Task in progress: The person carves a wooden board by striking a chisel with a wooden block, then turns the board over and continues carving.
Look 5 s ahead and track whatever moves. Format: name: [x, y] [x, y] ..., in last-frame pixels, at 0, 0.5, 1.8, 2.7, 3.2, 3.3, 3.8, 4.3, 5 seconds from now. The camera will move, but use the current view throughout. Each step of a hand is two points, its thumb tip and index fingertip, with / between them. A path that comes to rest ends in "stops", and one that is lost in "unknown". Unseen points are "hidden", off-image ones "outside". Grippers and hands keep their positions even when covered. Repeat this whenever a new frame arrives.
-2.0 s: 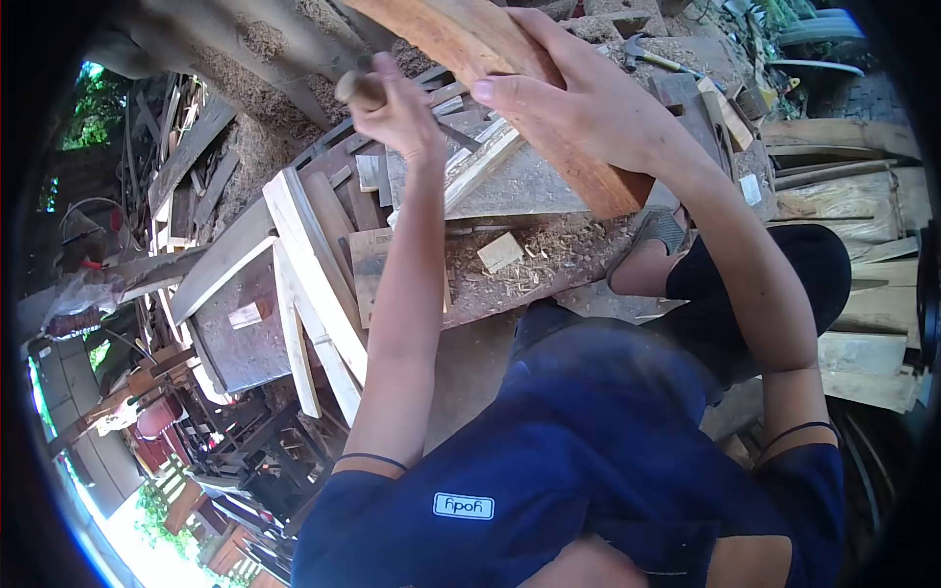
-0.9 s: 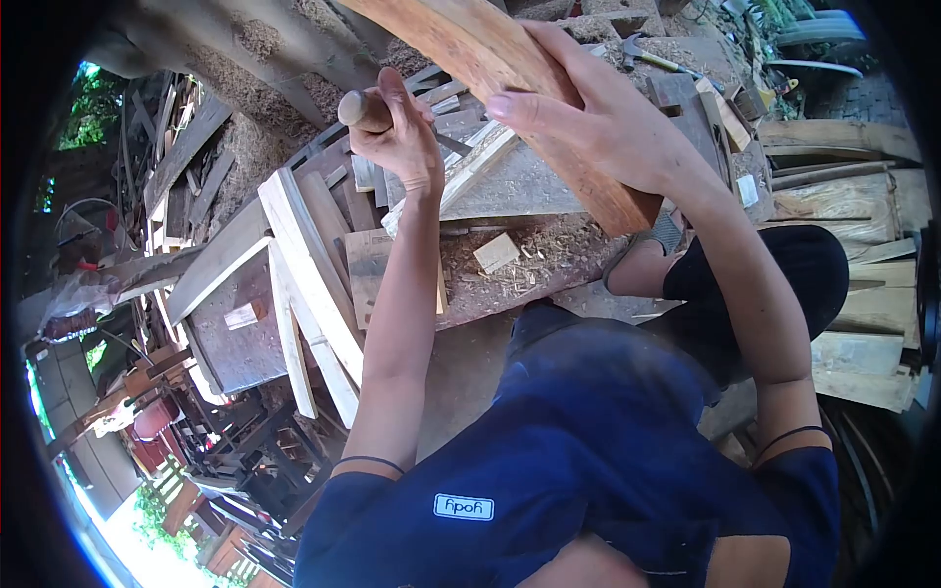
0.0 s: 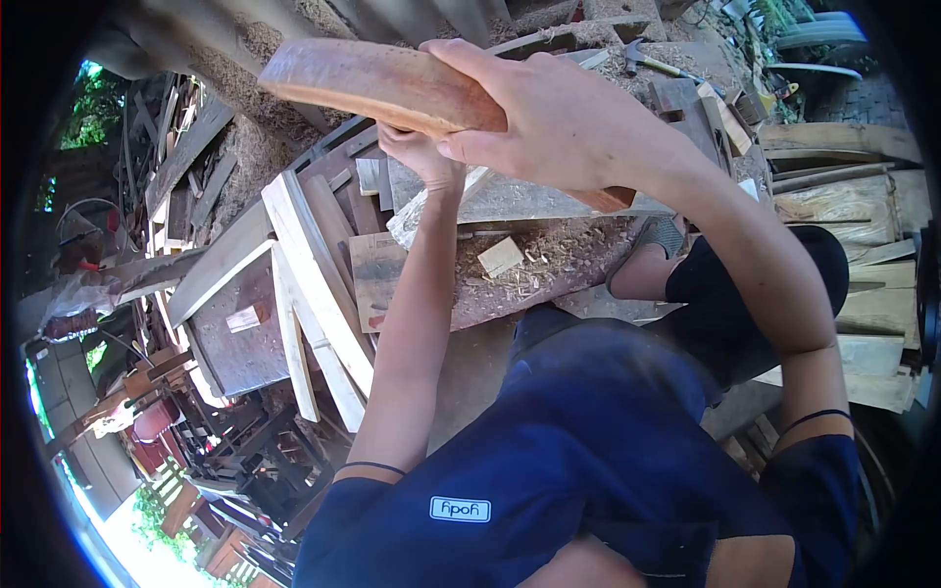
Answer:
curved reddish wooden block: [456, 106] [529, 128] [411, 71] [523, 123] [527, 124] [527, 120] [513, 117] [396, 121] [504, 127]
wooden-handled chisel: [404, 128] [382, 134] [391, 124] [367, 150] [370, 153] [373, 154] [369, 149] [364, 151] [358, 153]
left hand: [407, 97]/[395, 102] [348, 102]/[348, 113] [427, 87]/[404, 100] [323, 111]/[330, 130] [345, 106]/[342, 125] [343, 107]/[356, 129] [348, 105]/[350, 127] [394, 108]/[379, 108] [327, 114]/[325, 134]
right hand: [465, 154]/[454, 67] [524, 173]/[539, 100] [382, 125]/[386, 17] [510, 159]/[520, 92] [517, 165]/[530, 92] [518, 164]/[530, 92] [504, 156]/[514, 96] [395, 164]/[381, 79] [491, 160]/[502, 104]

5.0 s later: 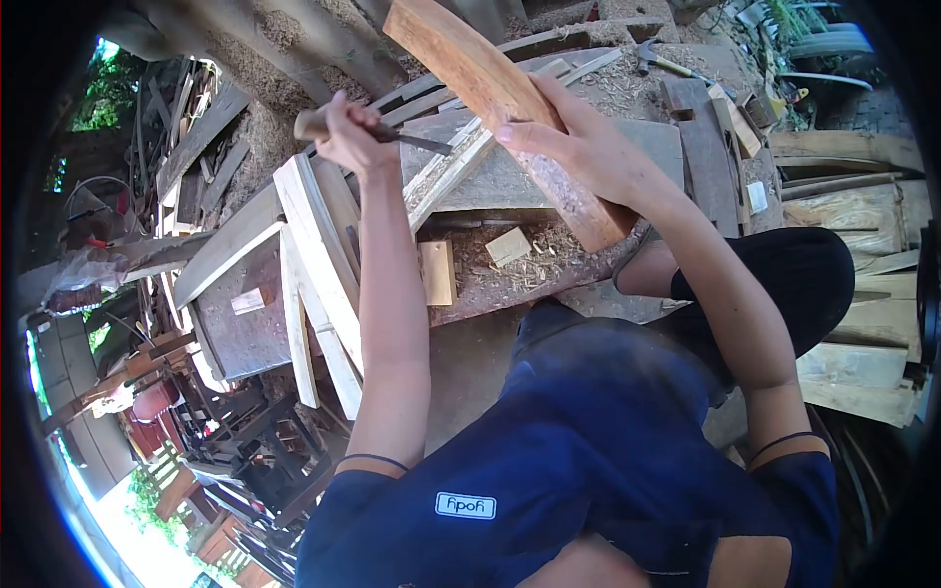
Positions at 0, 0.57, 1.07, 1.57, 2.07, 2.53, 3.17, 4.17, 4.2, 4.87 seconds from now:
curved reddish wooden block: [515, 106] [520, 118] [417, 48] [405, 115] [476, 130] [483, 125] [368, 111] [511, 149] [511, 148] [519, 137]
wooden-handled chisel: [372, 132] [369, 143] [380, 118] [370, 138] [358, 161] [360, 151] [365, 142] [358, 165] [357, 167] [364, 156]
left hand: [344, 93]/[340, 112] [337, 107]/[338, 125] [404, 86]/[385, 94] [351, 114]/[368, 97] [306, 140]/[313, 154] [335, 111]/[337, 129] [376, 116]/[355, 118] [303, 145]/[311, 159] [302, 147]/[311, 161] [335, 110]/[345, 132]
right hand: [502, 134]/[514, 87] [506, 145]/[518, 98] [373, 74]/[409, 5] [419, 155]/[404, 67] [468, 175]/[493, 90] [472, 165]/[494, 92] [366, 150]/[356, 74] [500, 171]/[512, 123] [500, 172]/[513, 123] [508, 160]/[526, 113]

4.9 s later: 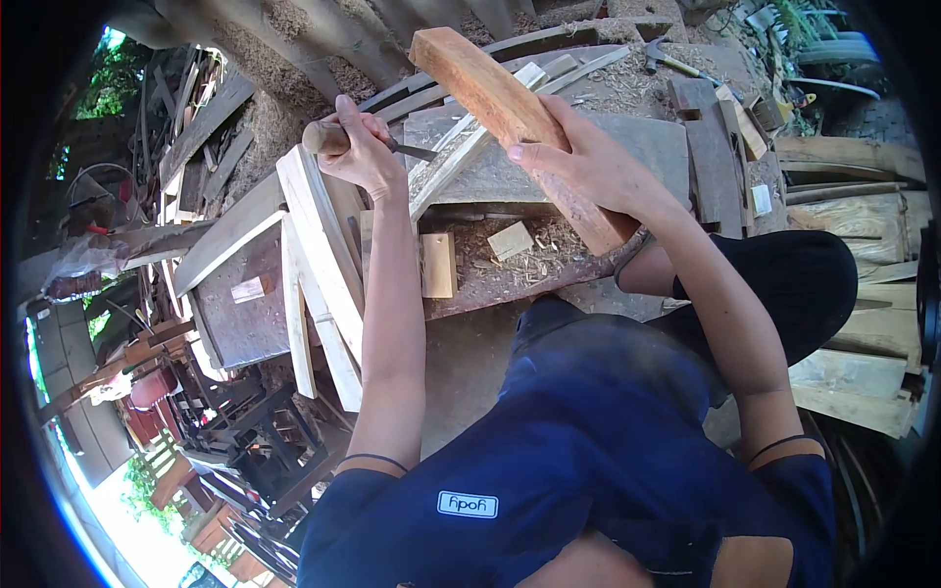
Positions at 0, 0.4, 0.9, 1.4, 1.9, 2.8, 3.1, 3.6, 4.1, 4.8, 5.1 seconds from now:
curved reddish wooden block: [525, 129] [396, 46] [453, 95] [533, 150] [536, 152] [365, 41] [354, 80] [491, 140] [499, 164] [469, 112] [373, 146]
wooden-handled chisel: [368, 144] [362, 130] [372, 120] [370, 160] [361, 137] [367, 130] [364, 133] [360, 138] [346, 158] [363, 133] [367, 136]
left hand: [340, 98]/[350, 120] [371, 90]/[370, 102] [380, 84]/[380, 92] [319, 140]/[325, 156] [331, 100]/[333, 119] [402, 86]/[389, 98] [382, 92]/[376, 105] [351, 100]/[344, 114] [312, 128]/[311, 144] [369, 92]/[365, 105] [358, 95]/[353, 112]
right hand: [513, 152]/[532, 106] [349, 102]/[371, 10] [435, 130]/[453, 66] [532, 176]/[557, 138] [540, 181]/[564, 137] [337, 98]/[357, 17] [363, 140]/[347, 47] [486, 168]/[505, 109] [510, 197]/[521, 140] [457, 144]/[484, 84] [366, 178]/[339, 89]

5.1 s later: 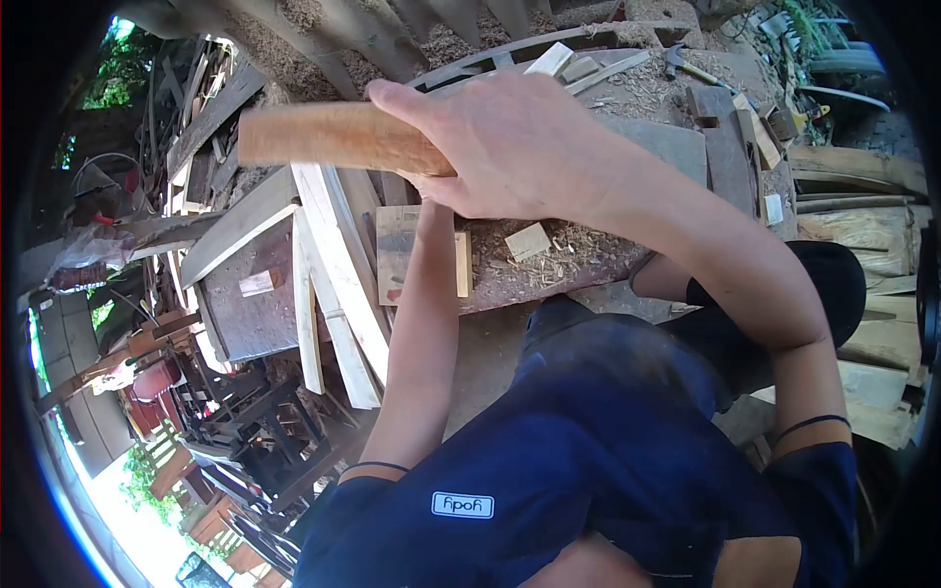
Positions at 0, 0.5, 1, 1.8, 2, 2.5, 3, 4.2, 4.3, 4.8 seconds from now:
curved reddish wooden block: [412, 144] [443, 106] [520, 177] [522, 176] [511, 129] [393, 114] [524, 160] [429, 76] [406, 117] [439, 137]
wooden-handled chisel: [393, 132] [398, 136] [376, 176] [389, 149] [389, 142] [381, 159] [374, 174] [377, 139] [376, 141] [369, 153]
left hand: [383, 90]/[377, 106] [391, 118]/[392, 125] [327, 157]/[331, 174] [373, 103]/[372, 121] [387, 100]/[386, 112] [385, 112]/[381, 124] [330, 147]/[332, 164] [388, 111]/[376, 122] [412, 118]/[389, 128] [386, 117]/[369, 127]
right hand: [404, 177]/[376, 82] [443, 159]/[448, 65] [534, 213]/[543, 153] [536, 212]/[546, 153] [507, 160]/[525, 96] [408, 174]/[385, 77] [529, 192]/[542, 133] [415, 133]/[430, 37] [393, 144]/[389, 50] [437, 184]/[436, 94]

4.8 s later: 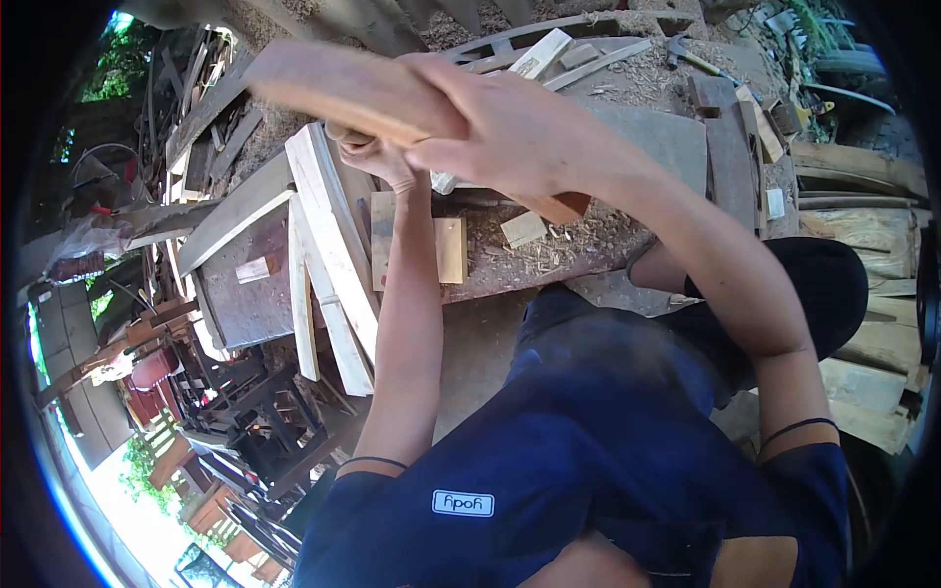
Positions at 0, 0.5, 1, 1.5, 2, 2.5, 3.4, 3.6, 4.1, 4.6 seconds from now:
curved reddish wooden block: [426, 118] [524, 148] [525, 148] [396, 120] [494, 107] [527, 146] stops
wooden-handled chisel: [360, 137] [357, 164] [370, 148] [373, 154] [377, 139] [357, 175] [366, 156] [373, 132] [383, 118] [384, 113]
left hand: [378, 100]/[361, 111] [307, 134]/[321, 160] [352, 106]/[351, 125] [380, 112]/[380, 121] [383, 95]/[373, 114] [299, 154]/[309, 169] [321, 122]/[334, 142] [347, 92]/[349, 110] [366, 75]/[372, 96] [373, 71]/[374, 92]
right hand: [422, 164]/[425, 74] [535, 183]/[551, 128] [535, 180]/[545, 125] [410, 149]/[374, 79] [484, 148]/[499, 80] [540, 182]/[553, 127] stops

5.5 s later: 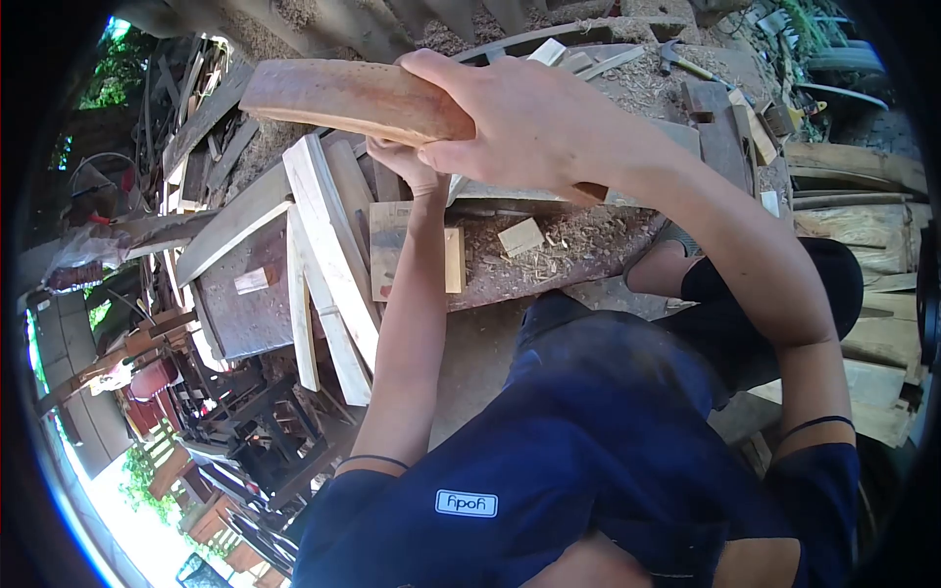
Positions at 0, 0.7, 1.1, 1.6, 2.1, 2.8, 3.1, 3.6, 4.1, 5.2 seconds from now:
curved reddish wooden block: [429, 112] [540, 160] [538, 159] [464, 50] [448, 105] [520, 166] [520, 165] [406, 142] [490, 123] [517, 166]
wooden-handled chisel: [388, 141] [372, 146] [397, 118] [395, 107] [383, 124] [367, 156] [382, 135] [386, 141] [389, 147] [379, 157]
left hand: [390, 114]/[376, 118] [335, 115]/[330, 131] [388, 78]/[382, 90] [419, 83]/[398, 84] [374, 99]/[376, 100] [328, 128]/[333, 142] [369, 98]/[367, 111] [400, 109]/[374, 119] [387, 109]/[380, 119] [358, 118]/[360, 134]
right hand: [442, 154]/[433, 69] [552, 200]/[565, 146] [551, 202]/[565, 147] [446, 99]/[462, 14] [456, 154]/[454, 65] [531, 203]/[547, 149] [532, 206]/[549, 152] [416, 178]/[389, 90] [488, 168]/[504, 97] [535, 206]/[545, 147]

